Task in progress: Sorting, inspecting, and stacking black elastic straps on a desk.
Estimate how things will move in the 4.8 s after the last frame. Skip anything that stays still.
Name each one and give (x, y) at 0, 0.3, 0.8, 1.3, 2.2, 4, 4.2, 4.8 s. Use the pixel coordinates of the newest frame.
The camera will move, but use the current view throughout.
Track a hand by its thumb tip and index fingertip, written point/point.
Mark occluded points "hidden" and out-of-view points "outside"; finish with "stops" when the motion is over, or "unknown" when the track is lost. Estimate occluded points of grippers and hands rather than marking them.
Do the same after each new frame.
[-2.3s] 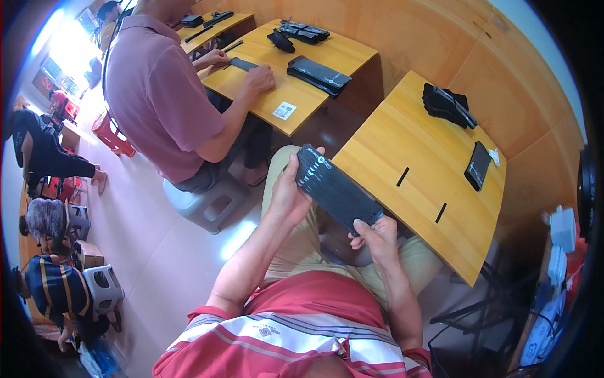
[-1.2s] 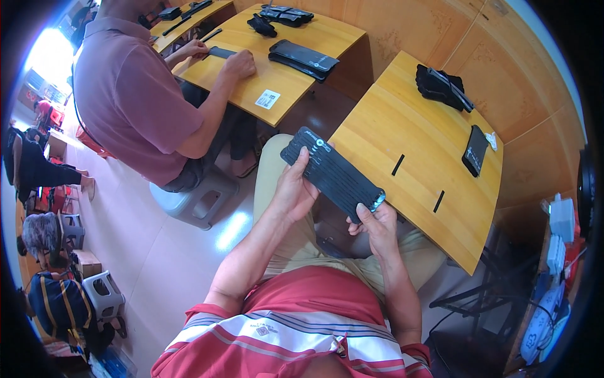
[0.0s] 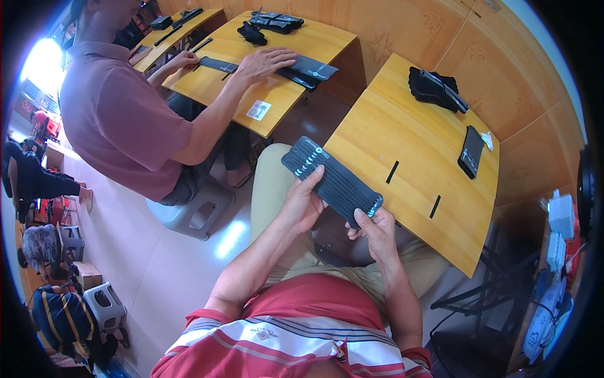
stack of black straps: (332, 181) (328, 178) (325, 166) (320, 164) (320, 164) (322, 136) (321, 123) (315, 128)
stack of black straps: (310, 66) (310, 66) (310, 66) (296, 62) (297, 58) (295, 57) (294, 53) (307, 36)
left hand: (320, 168)/(327, 162) (316, 165)/(323, 160) (314, 150)/(321, 148) (313, 153)/(319, 152) (315, 154)/(321, 151) (321, 128)/(330, 129) (316, 109)/(325, 109) (309, 113)/(317, 113)
right hand: (358, 210)/(352, 212) (359, 204)/(355, 202) (335, 85)/(341, 86) (315, 75)/(326, 66) (312, 58)/(314, 61) (309, 53)/(308, 54) (306, 48)/(305, 50) (322, 50)/(318, 50)

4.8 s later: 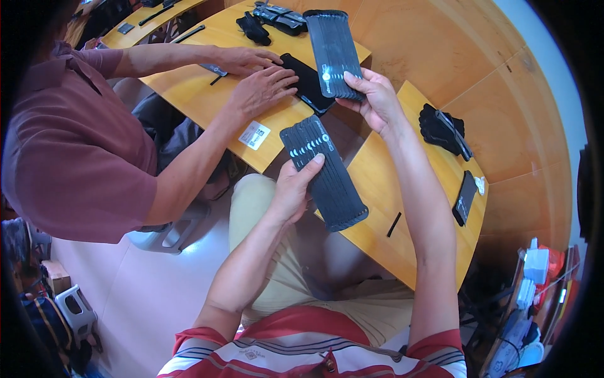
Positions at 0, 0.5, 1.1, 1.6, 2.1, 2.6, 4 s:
stack of black straps: (324, 174) (336, 208) (349, 247) (347, 258) (337, 270) stops
stack of black straps: (334, 55) (389, 109) (419, 154) (400, 175) (366, 191) (367, 201) (352, 199)
left hand: (320, 156)/(327, 153) (337, 186)/(341, 181) (360, 229)/(359, 201) (363, 231)/(368, 217) (358, 233)/(362, 230) (361, 243)/(363, 237) (357, 234)/(352, 236)
right hand: (345, 74)/(339, 71) (387, 124)/(379, 118) (423, 171)/(409, 171) (417, 197)/(395, 188) (390, 209)/(369, 193) (392, 223)/(371, 198) (368, 232)/(383, 207)

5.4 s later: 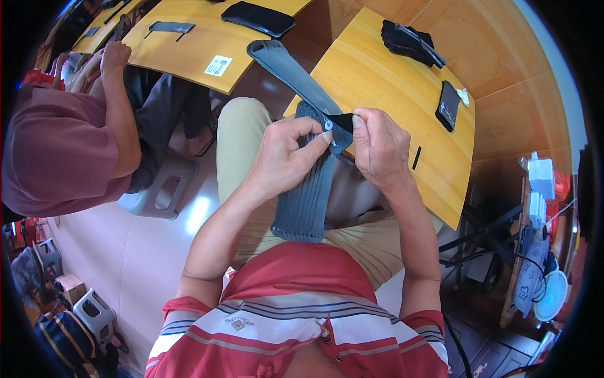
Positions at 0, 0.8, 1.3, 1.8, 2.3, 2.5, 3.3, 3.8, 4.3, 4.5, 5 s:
stack of black straps: (305, 181) (309, 183) (285, 188) (266, 189) (246, 214) (242, 211) (245, 202) (275, 184) (289, 152) (297, 155) (325, 186)
stack of black straps: (300, 89) (295, 103) (312, 114) (312, 115) (276, 133) (269, 133) (268, 125) (306, 93) (346, 134) (355, 126) (363, 93)
single black strap: hidden (294, 95) (327, 81) (350, 46) outside outside (254, 11) (257, 16) stops
left hand: (327, 136)/(319, 138) (317, 129)/(316, 140) (305, 137)/(301, 155) (287, 147)/(280, 165) (257, 178)/(263, 183) (253, 177)/(260, 179) (257, 167)/(264, 172) (281, 159)/(284, 160) (288, 124)/(277, 97) (296, 125)/(301, 115) (332, 154)/(339, 133)
right hand: (352, 122)/(355, 115) (344, 132)/(340, 119) (352, 68)/(351, 63) (372, 14)/(376, 15) outside outside (290, 27)/(291, 11) (314, 78)/(305, 74) (354, 122)/(348, 111) (365, 118)/(359, 106) (377, 78)/(373, 71)

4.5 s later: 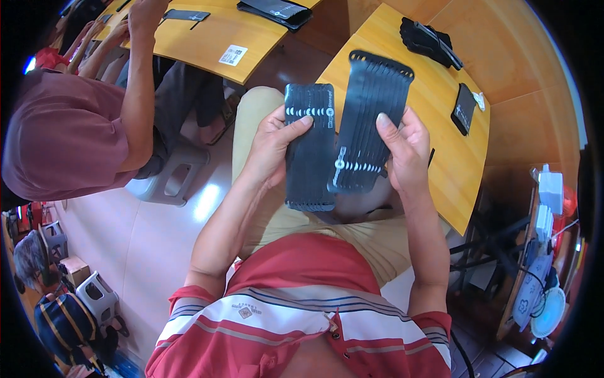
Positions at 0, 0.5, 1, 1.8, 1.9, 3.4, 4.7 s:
stack of black straps: (310, 148) (336, 181) (343, 175) (347, 183) (347, 183) (354, 200) (352, 200)
stack of black straps: (370, 123) (380, 90) (422, 101) (433, 108) (432, 107) (418, 103) (417, 104)
left hand: (310, 118)/(315, 108) (345, 149)/(353, 128) (350, 140)/(355, 124) (371, 174)/(365, 161) (371, 173)/(365, 160) (372, 195)/(373, 175) (369, 195)/(370, 178)
right hand: (380, 115)/(375, 102) (394, 75)/(390, 68) (443, 98)/(447, 93) (459, 104)/(463, 99) (464, 106)/(466, 101) (436, 94)/(434, 89) (432, 94)/(431, 91)

